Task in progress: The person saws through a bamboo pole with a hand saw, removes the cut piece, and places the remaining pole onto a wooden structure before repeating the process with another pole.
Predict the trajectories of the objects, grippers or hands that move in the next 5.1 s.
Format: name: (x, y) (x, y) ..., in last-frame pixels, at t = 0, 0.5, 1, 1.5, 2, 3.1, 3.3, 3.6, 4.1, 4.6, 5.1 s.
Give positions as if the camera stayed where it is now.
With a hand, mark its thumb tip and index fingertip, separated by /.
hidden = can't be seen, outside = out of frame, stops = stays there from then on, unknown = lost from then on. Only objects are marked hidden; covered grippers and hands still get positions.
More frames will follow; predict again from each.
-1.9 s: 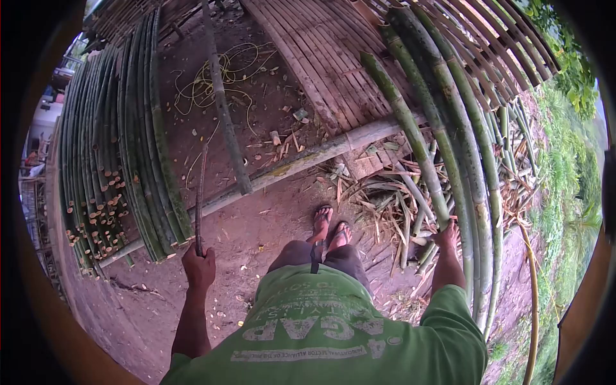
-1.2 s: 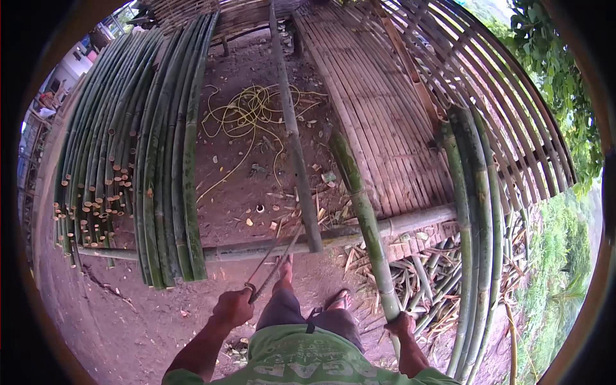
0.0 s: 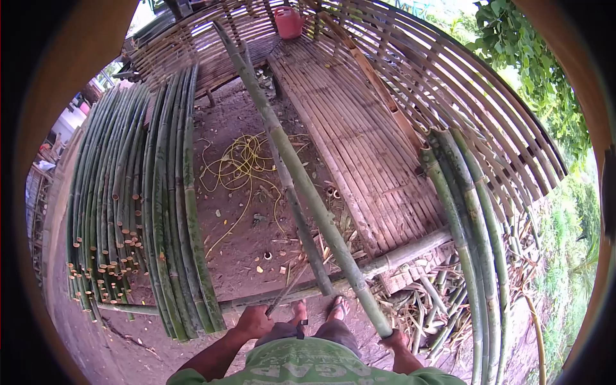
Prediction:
bow saw with orange blade: (292, 282) (270, 306) (290, 303) (277, 307) (272, 277) (311, 302) (305, 303) (345, 304) (317, 323) (314, 329) (350, 318)
long green bamboo pole: (313, 202) (332, 244) (335, 260) (325, 222) (328, 219) (339, 287) (339, 291) (342, 302) (340, 309) (340, 312) (337, 308)
left hand: (272, 318)/(267, 314) (239, 343)/(227, 340) (245, 316)/(243, 311) (230, 320)/(228, 316) (228, 311)/(222, 308) (261, 322)/(257, 320) (266, 321)/(261, 319) (299, 319)/(296, 317) (269, 343)/(264, 341) (264, 351)/(262, 349) (308, 337)/(308, 334)
right hand: (378, 343)/(390, 335) (363, 336)/(375, 321) (366, 342)/(384, 323) (360, 321)/(375, 311) (365, 337)/(373, 329) (350, 338)/(357, 331) (351, 339)/(357, 331) (353, 347)/(358, 339) (351, 355)/(358, 348) (349, 356)/(351, 351) (338, 328)/(348, 322)

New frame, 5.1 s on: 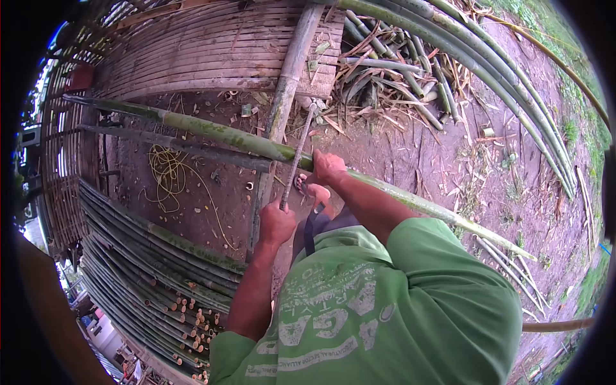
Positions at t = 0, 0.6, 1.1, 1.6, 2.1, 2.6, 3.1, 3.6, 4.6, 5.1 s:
bow saw with orange blade: (299, 152) (297, 178) (294, 184) (299, 153) (294, 199) (301, 149) (296, 164) (297, 150) (289, 178) (254, 245)
long green bamboo pole: (294, 157) (284, 155) (281, 153) (286, 154) (284, 157) (291, 160) (289, 161) (304, 153) (329, 149) (277, 120)
cut green bamboo section: hidden hidden hidden hidden hidden hidden hidden hidden (191, 149) (177, 165)
left hand: (287, 209)/(285, 207) (289, 233)/(285, 225) (289, 240)/(286, 232) (292, 199)/(291, 192) (290, 259)/(286, 251) (296, 196)/(294, 191) (294, 212)/(292, 207) (294, 195)/(292, 190) (285, 221)/(284, 217) (265, 309)/(261, 318)
right hand: (317, 171)/(320, 157) (312, 168)/(316, 159) (310, 169)/(316, 159) (313, 167)/(315, 157) (312, 171)/(317, 162) (313, 170)/(315, 159) (313, 172)/(315, 161) (313, 168)/(315, 154) (322, 158)/(325, 143) (264, 136)/(272, 113)

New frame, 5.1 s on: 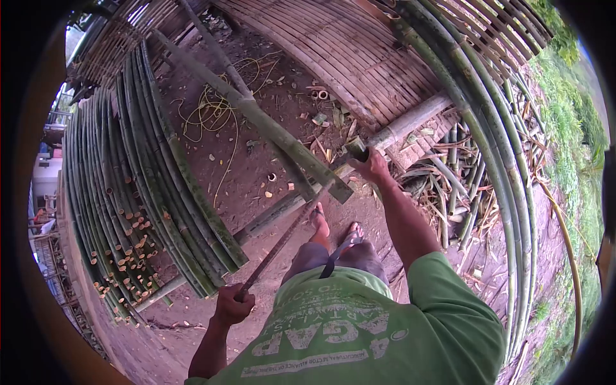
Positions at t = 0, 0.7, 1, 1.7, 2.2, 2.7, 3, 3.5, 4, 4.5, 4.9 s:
bow saw with orange blade: (284, 239) (247, 216) (260, 227) (248, 218) (246, 219) (234, 215) (237, 216) (250, 199) (259, 176) (256, 177) (322, 192)
long green bamboo pole: (366, 159) (391, 206) (387, 193) (295, 127) (290, 112) (242, 93) (248, 95) (255, 83) (245, 73) (281, 88) (297, 101)
cut green bamboo section: (255, 116) (184, 144) stops
left hand: (252, 297)/(242, 301) (240, 284)/(232, 290) (250, 280)/(243, 285) (241, 276)/(234, 280) (243, 266)/(237, 270) (236, 265)/(233, 268) (239, 266)/(235, 268) (247, 247)/(245, 248) (256, 222)/(251, 220) (241, 234)/(233, 238) (287, 233)/(275, 235)
right hand: (350, 162)/(366, 150) (287, 235)/(290, 216) (396, 236)/(409, 218) (373, 238)/(389, 214) (358, 223)/(368, 213) (259, 121)/(274, 84) (292, 166)/(313, 146) (315, 170)/(331, 151) (319, 182)/(330, 140) (332, 173)/(344, 133) (361, 179)/(369, 184)

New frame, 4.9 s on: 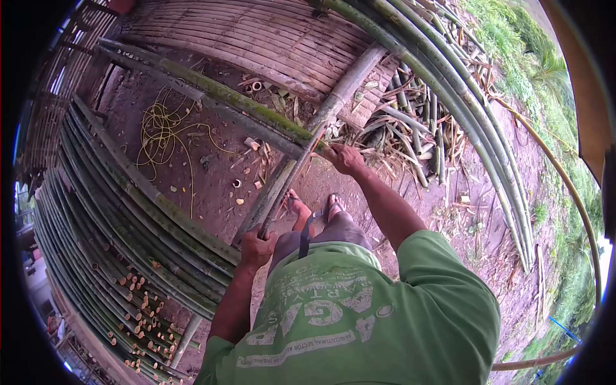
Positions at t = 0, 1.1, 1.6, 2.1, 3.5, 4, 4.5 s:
bow saw with orange blade: (293, 178) (311, 172) (316, 171) (305, 189) (311, 186) (315, 176) (322, 169)
long green bamboo pole: (236, 100) (246, 101) (247, 99) (252, 111) (261, 116) (256, 113) (255, 114)
left hand: (275, 232)/(265, 238) (286, 227)/(280, 230) (290, 226)/(286, 227) (280, 241)/(277, 243) (284, 241)/(279, 242) (288, 228)/(284, 229) (296, 216)/(293, 216)
right hand: (325, 152)/(333, 154) (335, 150)/(344, 161) (336, 147)/(347, 159) (342, 173)/(342, 167) (338, 176)/(339, 171) stops

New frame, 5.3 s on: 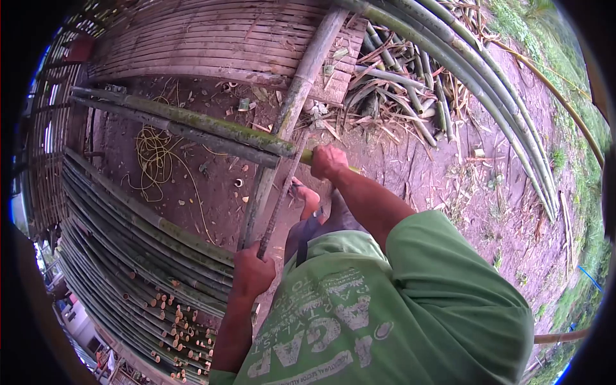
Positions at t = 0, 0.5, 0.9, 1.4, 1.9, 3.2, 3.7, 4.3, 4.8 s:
bow saw with orange blade: (283, 193) (284, 188) (286, 183) (281, 197) (284, 198) (231, 259) (195, 276) (190, 269) (186, 292)
long green bamboo pole: (212, 125) (221, 122) (226, 122) (224, 121) (219, 122) (141, 138) (123, 180) (122, 198) (115, 257)
left hand: (266, 257)/(263, 252) (267, 246)/(263, 245) (269, 249)/(265, 250) (261, 262)/(260, 263) (270, 258)/(268, 255) (259, 315)/(256, 314) (232, 310)/(232, 318) (234, 310)/(236, 319) (249, 331)/(252, 340)
right hand: (320, 168)/(320, 163) (321, 168)/(321, 163) (318, 171)/(318, 166) (317, 171)/(317, 166) (317, 174)/(315, 166) (254, 167)/(255, 134) (256, 220)/(261, 199) (271, 208)/(269, 187) (240, 244)/(234, 223)

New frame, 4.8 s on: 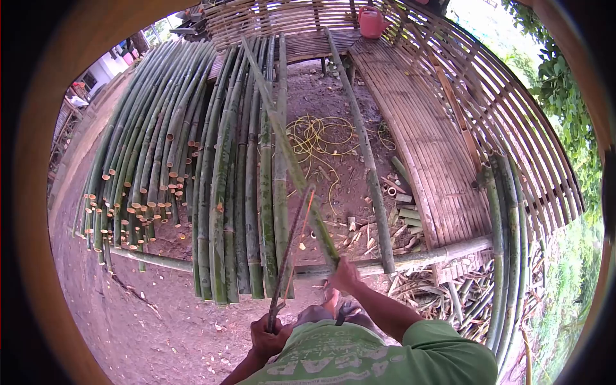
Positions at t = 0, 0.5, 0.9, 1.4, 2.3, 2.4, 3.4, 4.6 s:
bow saw with orange blade: (292, 250) (345, 216) (377, 231) (409, 252) (369, 239) (362, 240) (370, 240) (383, 251)
long green bamboo pole: (287, 154) (299, 159) hidden hidden hidden hidden hidden hidden
long mottled green bamboo pole: (498, 245) (498, 245) (498, 245) (503, 267) (438, 263) (432, 259) (418, 211) (412, 197)
left hand: (290, 325)/(277, 331) (319, 297)/(308, 302) (348, 276)/(341, 276) (398, 296)/(392, 299) (358, 287)/(349, 293) (354, 289)/(345, 294) (361, 282)/(351, 282) (370, 289)/(363, 287)
right hand: (330, 276)/(342, 263) (345, 282)/(341, 272) (457, 316)/(461, 313) (494, 297)/(505, 292) (437, 327)/(448, 316) (432, 321)/(442, 311) (434, 340)/(446, 331) (422, 322)/(431, 317)

